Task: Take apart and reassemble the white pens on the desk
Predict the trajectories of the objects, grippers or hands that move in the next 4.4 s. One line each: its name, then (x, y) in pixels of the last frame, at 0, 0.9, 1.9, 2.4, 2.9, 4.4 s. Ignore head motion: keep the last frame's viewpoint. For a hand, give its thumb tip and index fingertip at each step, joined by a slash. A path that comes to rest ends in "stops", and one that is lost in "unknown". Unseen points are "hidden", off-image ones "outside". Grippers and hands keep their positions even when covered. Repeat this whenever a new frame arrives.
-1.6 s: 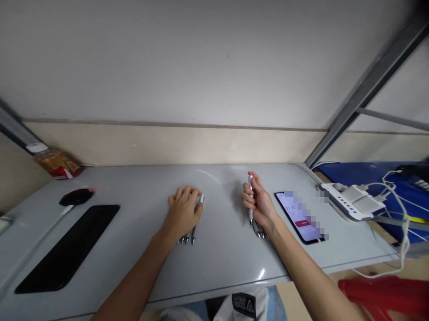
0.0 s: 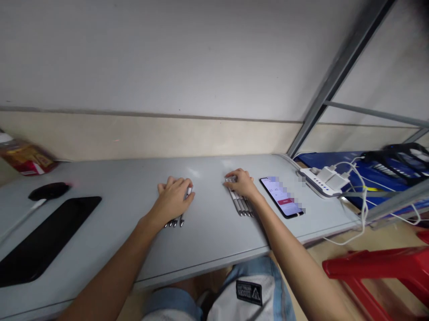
white pen with grey grip: (185, 209) (190, 205) (205, 183) (203, 185) (208, 181) (207, 184)
left hand: (192, 193)/(192, 191) (195, 194)/(199, 188) (201, 186)/(202, 185) (195, 187)/(194, 194) (199, 186)/(198, 189) (199, 187)/(197, 191)
right hand: (226, 183)/(226, 178) (227, 179)/(225, 177) (218, 175)/(220, 190) (215, 182)/(216, 189) (218, 182)/(215, 176) (215, 185)/(212, 186)

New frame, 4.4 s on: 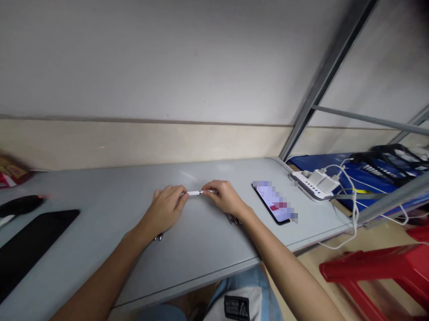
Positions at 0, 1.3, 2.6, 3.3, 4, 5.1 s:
left hand: (188, 196)/(187, 199) (186, 195)/(186, 200) (185, 196)/(187, 199) (184, 197)/(187, 200) (184, 197)/(187, 201) (177, 201)/(184, 206)
right hand: (205, 193)/(202, 194) (205, 193)/(197, 189) (203, 196)/(205, 190) (205, 190)/(208, 200) (204, 195)/(205, 194) (203, 194)/(206, 204)

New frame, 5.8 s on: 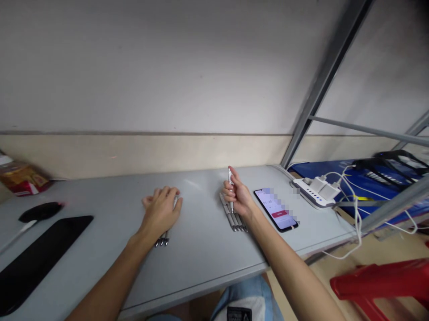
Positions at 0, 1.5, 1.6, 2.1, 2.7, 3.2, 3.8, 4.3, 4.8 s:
white pen with grey grip: (231, 191) (219, 203) (218, 205) (224, 213) (224, 216) stops
white pen with grey grip: (168, 234) (175, 224) (175, 221) (181, 215) (189, 212) (197, 198) stops
left hand: (179, 198)/(178, 196) (183, 207)/(182, 206) (184, 209)/(184, 207) (183, 211)/(187, 208) (190, 211)/(192, 210) (191, 200)/(193, 201) (185, 202)/(185, 211) (192, 204)/(192, 206) (189, 204)/(191, 204)
right hand: (231, 176)/(230, 170) (215, 190)/(215, 184) (213, 193)/(215, 187) (215, 202)/(218, 195) (206, 208)/(204, 193) (208, 192)/(211, 204) (207, 200)/(212, 211) (209, 198)/(209, 204) (208, 204)/(204, 200)

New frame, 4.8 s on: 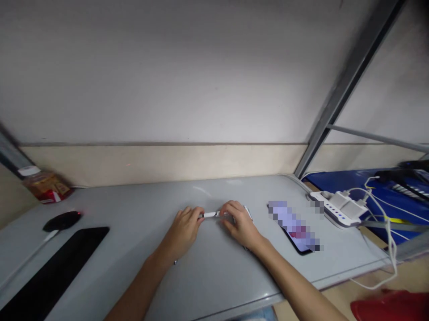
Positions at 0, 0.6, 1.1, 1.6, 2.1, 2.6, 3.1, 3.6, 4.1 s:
right hand: (223, 221)/(219, 216) (221, 217)/(217, 210) (222, 214)/(218, 207) (225, 217)/(222, 221) (225, 217)/(222, 215) (229, 209)/(224, 206) (230, 209)/(225, 207) (221, 217)/(216, 213) (221, 218)/(218, 210)

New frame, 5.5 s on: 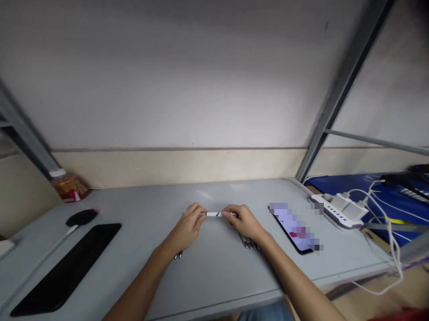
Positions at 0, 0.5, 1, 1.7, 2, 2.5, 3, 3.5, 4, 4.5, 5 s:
white pen with grey grip: (214, 214) (214, 214) (214, 213) (215, 212) (217, 214) (237, 211) (250, 212) (250, 212) (241, 213) (235, 227) (234, 231)
left hand: (205, 215)/(209, 216) (206, 216)/(209, 220) (205, 216)/(207, 222) (201, 213)/(204, 221) (200, 213)/(204, 220) (205, 212)/(208, 211) (194, 212)/(194, 210) (195, 216)/(195, 211) (195, 215)/(195, 211) (193, 217)/(193, 213) (191, 218)/(189, 220)
right hand: (224, 214)/(224, 221) (226, 211)/(226, 222) (227, 215)/(223, 214) (226, 210)/(232, 222) (227, 208)/(233, 222) (242, 193)/(238, 197) (248, 191)/(247, 189) (248, 191)/(245, 191) (238, 198)/(234, 193) (227, 212)/(226, 205) (228, 218)/(228, 211)

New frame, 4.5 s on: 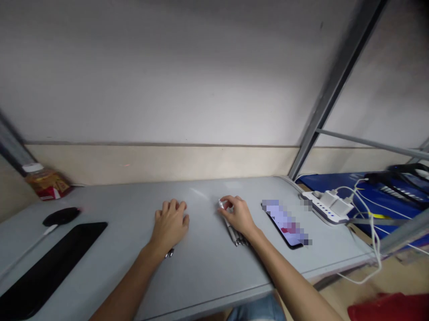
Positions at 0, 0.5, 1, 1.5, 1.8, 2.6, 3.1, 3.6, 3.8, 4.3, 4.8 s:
white pen with grey grip: hidden (173, 248) (182, 226) (202, 222) (207, 211) stops
left hand: (185, 215)/(185, 211) (183, 216)/(181, 218) (186, 218)/(188, 217) (213, 218)/(212, 218) (208, 215)/(208, 215) (200, 213)/(201, 218) stops
right hand: (221, 209)/(220, 203) (222, 215)/(221, 209) (225, 212)/(222, 206) (213, 214)/(211, 214) (222, 202)/(221, 208) (224, 204)/(228, 221) (222, 204)/(217, 210) (221, 207)/(219, 201) (223, 204)/(219, 211) (220, 211)/(218, 198) (218, 214)/(217, 211)

